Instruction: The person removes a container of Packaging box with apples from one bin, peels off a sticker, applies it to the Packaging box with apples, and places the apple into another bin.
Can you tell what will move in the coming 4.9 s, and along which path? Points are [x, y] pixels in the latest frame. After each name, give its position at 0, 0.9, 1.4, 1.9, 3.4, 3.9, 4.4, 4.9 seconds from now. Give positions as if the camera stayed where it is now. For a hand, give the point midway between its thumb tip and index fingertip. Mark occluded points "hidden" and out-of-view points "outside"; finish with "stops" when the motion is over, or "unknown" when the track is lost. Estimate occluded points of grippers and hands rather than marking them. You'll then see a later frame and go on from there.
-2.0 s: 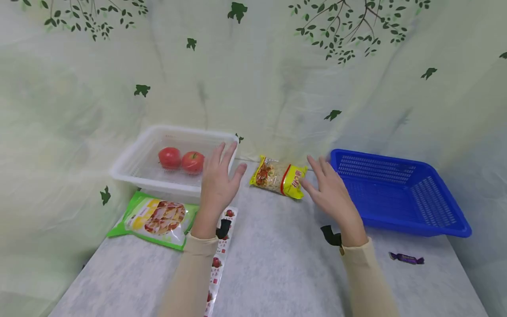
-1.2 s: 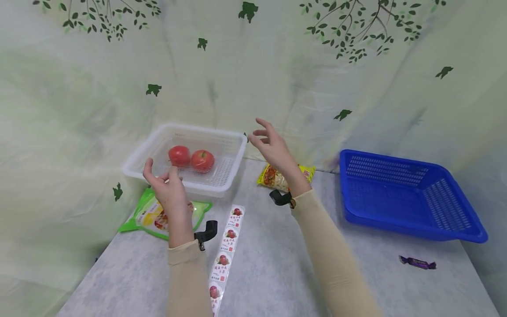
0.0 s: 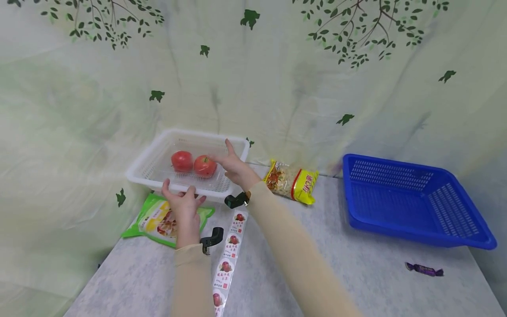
clear plastic box with two apples: [193, 165] [193, 165] [193, 164] [187, 166] [217, 146] [249, 157] [278, 180] [293, 206]
left hand: [172, 182] [172, 183] [172, 183] [172, 183] [172, 182] [177, 170] [223, 164] [252, 196]
right hand: [211, 148] [201, 162] [201, 161] [199, 158] [244, 143] [278, 153] [308, 178] [322, 205]

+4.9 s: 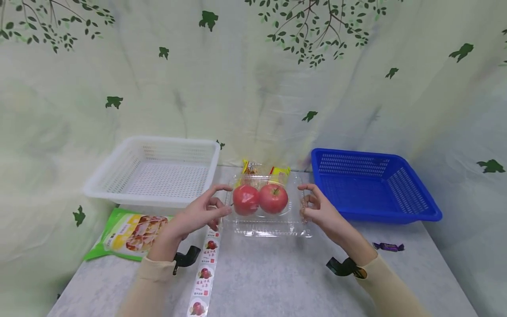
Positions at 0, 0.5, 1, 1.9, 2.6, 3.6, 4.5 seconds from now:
clear plastic box with two apples: [265, 204] [277, 223] [282, 225] [284, 230] stops
white strip of apple stickers: [206, 269] [206, 269] [206, 269] [206, 269] [206, 269] [209, 268] [217, 259]
left hand: [224, 199] [235, 212] [236, 216] [225, 214] [205, 224] [203, 233] [217, 215]
right hand: [293, 200] [298, 215] [298, 219] [298, 217] [302, 215] [316, 219] [315, 218]

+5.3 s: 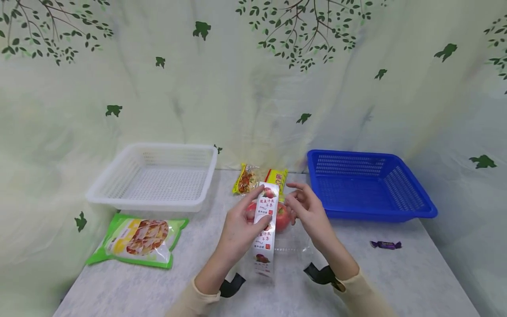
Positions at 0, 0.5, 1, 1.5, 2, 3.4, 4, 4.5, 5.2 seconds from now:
white strip of apple stickers: [266, 229] [277, 225] [271, 232] [270, 236] [268, 239] [277, 225] [278, 224] [272, 221] [271, 217]
left hand: [262, 202] [266, 186] [255, 192] [260, 196] [260, 197] [274, 225] [274, 223] [270, 216] [266, 214]
right hand: [279, 191] [277, 183] [266, 192] [263, 196] [261, 200] [291, 187] [292, 187] [295, 187] [297, 189]

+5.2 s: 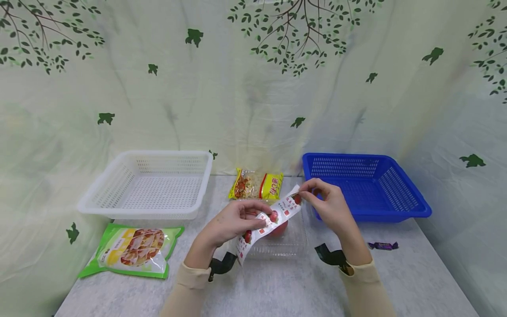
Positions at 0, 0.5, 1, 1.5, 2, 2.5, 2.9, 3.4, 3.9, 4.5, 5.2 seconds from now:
white strip of apple stickers: [268, 222] [267, 224] [267, 226] [266, 226] [257, 227] [250, 215] [238, 213] [201, 252] [206, 259] [205, 267] [203, 272]
single apple label sticker: hidden hidden hidden hidden [298, 213] [302, 206] [301, 204] [299, 204] [299, 205] stops
left hand: [263, 219] [259, 221] [259, 223] [258, 223] [255, 220] [246, 210] [232, 207] [199, 227] [202, 239] [203, 249] [204, 250]
right hand: [293, 192] [297, 202] [298, 206] [298, 209] [303, 207] [306, 198] [304, 195] [302, 196] [302, 196] [301, 197] [298, 198]

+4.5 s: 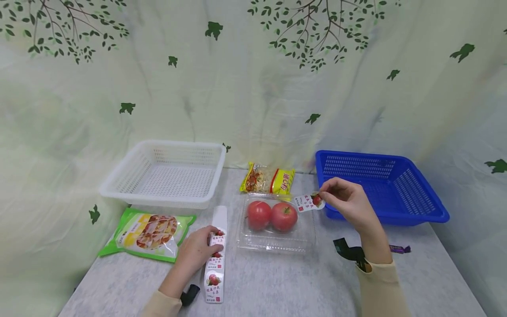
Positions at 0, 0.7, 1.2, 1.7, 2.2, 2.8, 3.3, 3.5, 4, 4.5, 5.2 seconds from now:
white strip of apple stickers: [216, 255] [214, 261] [224, 244] stops
single apple label sticker: [310, 202] [307, 204] [299, 213] [288, 219] [286, 225] [281, 219] [281, 216] stops
left hand: [214, 239] [215, 240] [250, 213] [271, 222] [267, 230] [264, 229] [269, 219] stops
right hand: [313, 193] [310, 194] [300, 201] [287, 206] [280, 210] [272, 206] [270, 202] stops

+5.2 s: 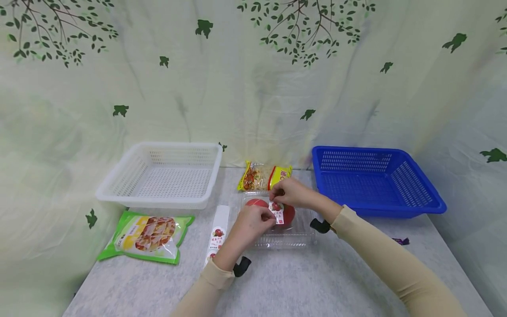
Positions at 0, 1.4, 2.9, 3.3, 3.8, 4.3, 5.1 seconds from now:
left hand: [267, 221] [263, 211] [267, 228] [269, 231] [267, 232] [268, 241] [268, 245]
right hand: [265, 201] [267, 197] [267, 222] [265, 223] [268, 224] [268, 233] [270, 240]

